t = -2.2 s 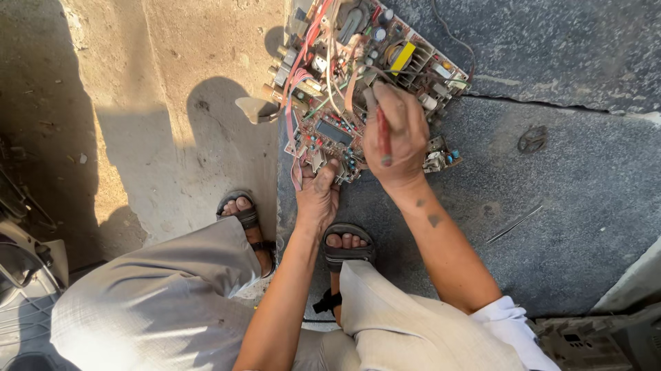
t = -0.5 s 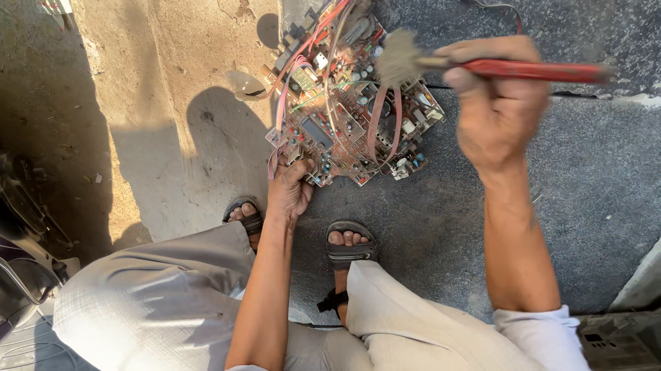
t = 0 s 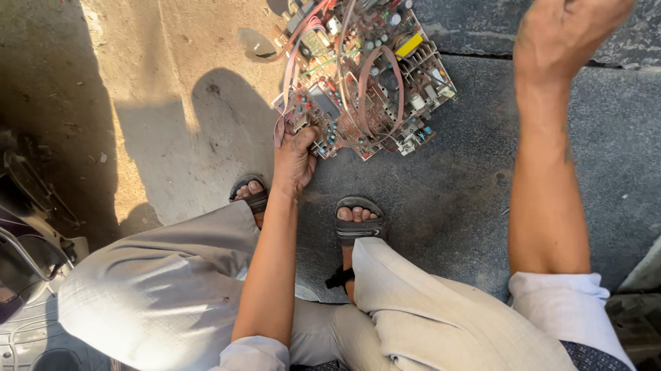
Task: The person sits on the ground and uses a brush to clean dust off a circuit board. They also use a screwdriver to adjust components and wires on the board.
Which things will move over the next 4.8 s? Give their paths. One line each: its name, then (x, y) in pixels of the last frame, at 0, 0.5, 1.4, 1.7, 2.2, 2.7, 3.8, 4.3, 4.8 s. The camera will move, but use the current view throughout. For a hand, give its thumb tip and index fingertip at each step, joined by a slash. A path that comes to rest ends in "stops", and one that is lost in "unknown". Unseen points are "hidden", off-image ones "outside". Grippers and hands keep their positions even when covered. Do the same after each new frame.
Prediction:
dusty circuit board with wires: (362, 74) (363, 90) (370, 79) (381, 67) (412, 54) outside (358, 81) (351, 89) (350, 81)
red-handled brush: (492, 67) (460, 120) (468, 109) (478, 91) outside outside (426, 148) (461, 119) (434, 134)
left hand: (313, 130)/(300, 104) (319, 138)/(306, 115) (337, 145)/(328, 128) (346, 140)/(333, 118) (357, 131)/(353, 106) (344, 124)/(344, 80) (324, 136)/(309, 120) (326, 133)/(312, 118) (319, 134)/(306, 115)

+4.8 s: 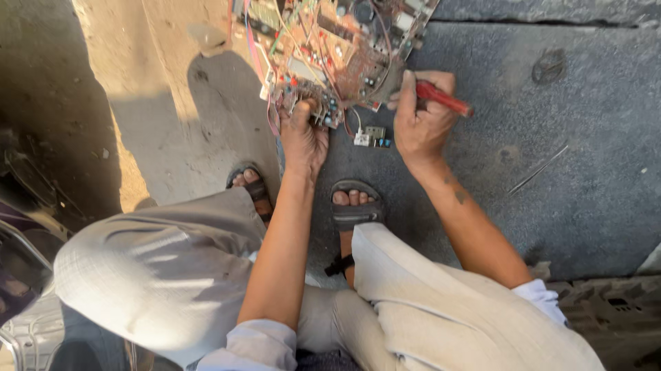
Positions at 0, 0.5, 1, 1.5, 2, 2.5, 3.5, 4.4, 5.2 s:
dusty circuit board with wires: (333, 41) (333, 40) (337, 34) (349, 32) outside outside (321, 56) (361, 67) (357, 54)
red-handled brush: (423, 90) (427, 88) (454, 58) (603, 108) (641, 150) outside (529, 115) (541, 73) (418, 30)
grey rubber suction cap on red wire: (209, 37) (209, 37) (209, 37) (209, 37) hidden hidden hidden hidden outside
left hand: (303, 102)/(290, 84) (306, 100)/(292, 83) (311, 96)/(298, 77) (333, 100)/(327, 65) (299, 137)/(323, 77) (290, 144)/(311, 85) (269, 156)/(279, 109) (312, 112)/(313, 93) outside
right hand: (396, 88)/(403, 93) (404, 75)/(413, 81) (417, 55)/(425, 61) (600, 89)/(592, 97) (647, 132)/(633, 144) outside (518, 72)/(542, 80) (523, 55)/(535, 61) (392, 12)/(401, 8)

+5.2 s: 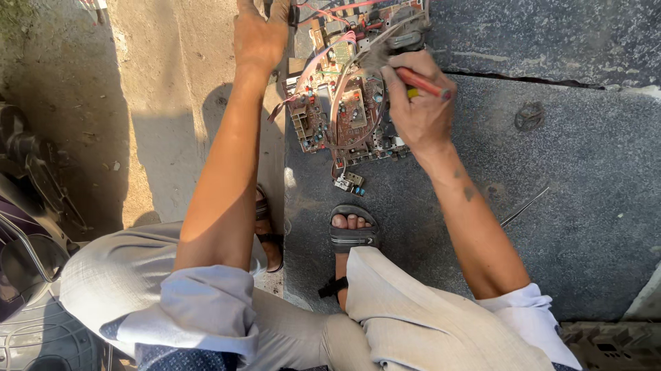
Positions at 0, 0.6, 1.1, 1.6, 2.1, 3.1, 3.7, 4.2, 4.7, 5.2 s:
red-handled brush: (408, 76) (575, 109) (541, 123) (512, 89) (350, 9) outside outside outside outside outside
grey rubber suction cap on red wire: (277, 8) (258, 6) (237, 4) (278, 57) (293, 32) (272, 2) outside outside outside outside
right hand: (388, 61)/(395, 59) (563, 89)/(570, 96) (526, 111)/(537, 112) (487, 66)/(475, 74) (365, 27)/(379, 31) (386, 9)/(392, 6) (372, 3)/outside (352, 1)/(357, 2) outside outside

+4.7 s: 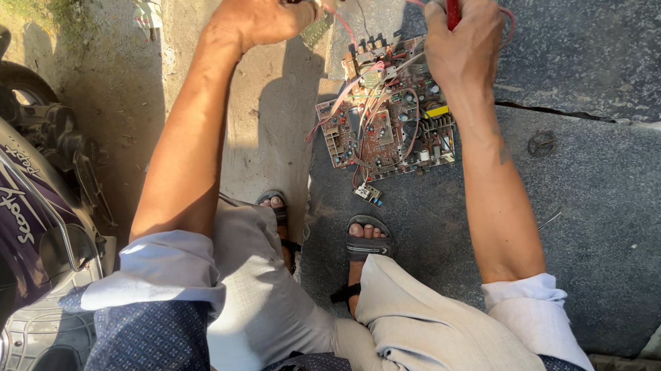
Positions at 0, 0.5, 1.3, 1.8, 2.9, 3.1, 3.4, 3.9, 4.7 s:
red-handled brush: (452, 14) (491, 34) outside outside (436, 39) (466, 33) (486, 63) (477, 54) (591, 60)
grey rubber suction cap on red wire: (310, 8) outside outside outside outside outside outside outside outside
left hand: (299, 29)/(304, 24) outside outside (376, 10)/outside outside outside outside outside outside
right hand: (432, 8)/(436, 16) (456, 21)/(451, 22) outside outside (420, 19)/(433, 14) (413, 11)/(422, 11) (437, 18)/(446, 21) (442, 6)/(446, 10) outside

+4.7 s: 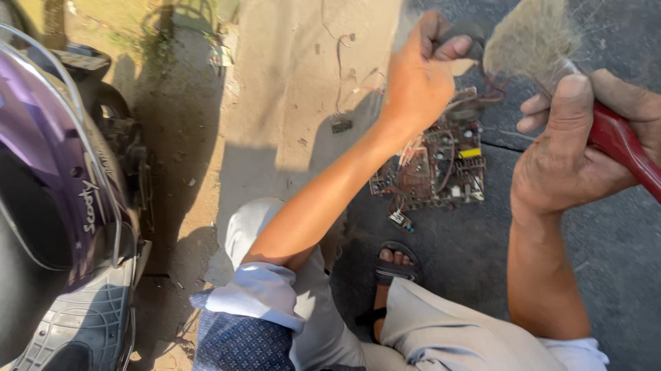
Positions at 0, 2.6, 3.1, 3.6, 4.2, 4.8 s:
red-handled brush: (599, 118) hidden hidden hidden (489, 267) (472, 272)
grey rubber suction cap on red wire: (462, 46) hidden (414, 199) (413, 219) stops

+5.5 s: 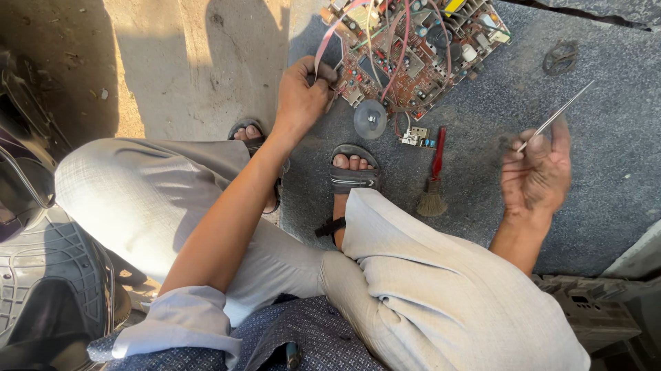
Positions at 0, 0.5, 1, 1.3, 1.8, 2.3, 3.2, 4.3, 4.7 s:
dusty circuit board with wires: (413, 39) (412, 26) (415, 12) (415, 7) (394, 28) (395, 22) (410, 5) (417, 7) (417, 7)
thin metal tweezers: (555, 116) (418, 23) outside outside outside outside outside outside outside
left hand: (323, 85)/(329, 80) (335, 27)/outside (328, 2)/outside (330, 0)/outside (326, 8)/outside (326, 10)/outside (330, 10)/outside (300, 35)/(309, 5) (300, 31)/outside
right hand: (531, 138)/(550, 122) (402, 43)/(404, 29) (381, 30)/(388, 16) (379, 26)/(377, 12) (371, 15)/(363, 16) (388, 16)/(393, 13) (372, 19)/(362, 13) (392, 40)/(393, 29) (374, 15)/(364, 3)

